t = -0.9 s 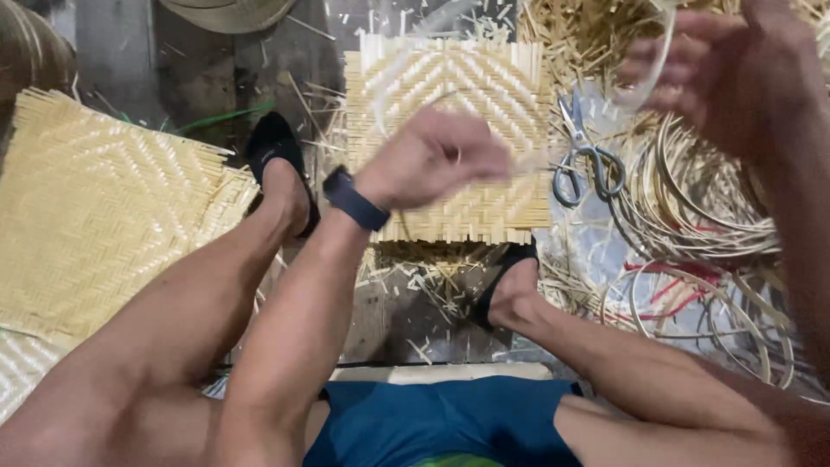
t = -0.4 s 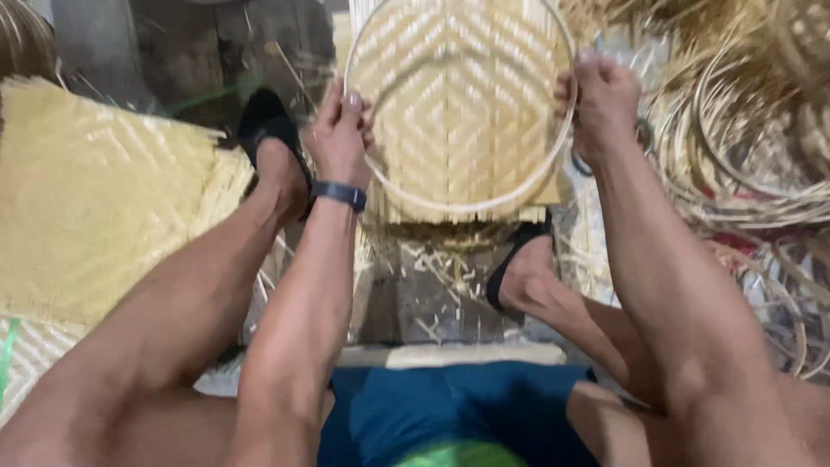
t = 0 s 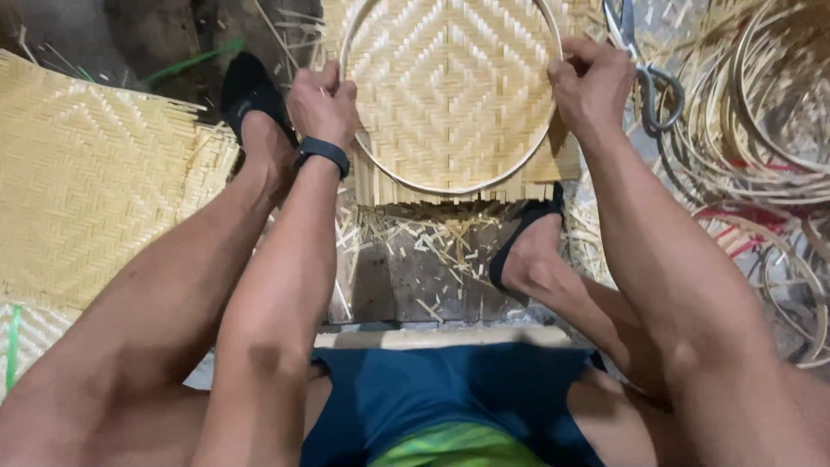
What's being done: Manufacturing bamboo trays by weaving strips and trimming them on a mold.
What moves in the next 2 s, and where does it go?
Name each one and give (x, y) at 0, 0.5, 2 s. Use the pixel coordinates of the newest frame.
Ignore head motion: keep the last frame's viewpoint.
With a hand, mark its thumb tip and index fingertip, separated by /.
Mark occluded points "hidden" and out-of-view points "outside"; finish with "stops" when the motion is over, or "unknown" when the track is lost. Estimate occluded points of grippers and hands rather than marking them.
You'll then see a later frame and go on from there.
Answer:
round bamboo hoop: (451, 78) (448, 83) (449, 114)
left hand: (351, 85)/(339, 71) (346, 90)/(334, 55) (347, 114)/(340, 100)
right hand: (557, 63)/(562, 44) (552, 77)/(562, 73) (542, 117)/(566, 87)

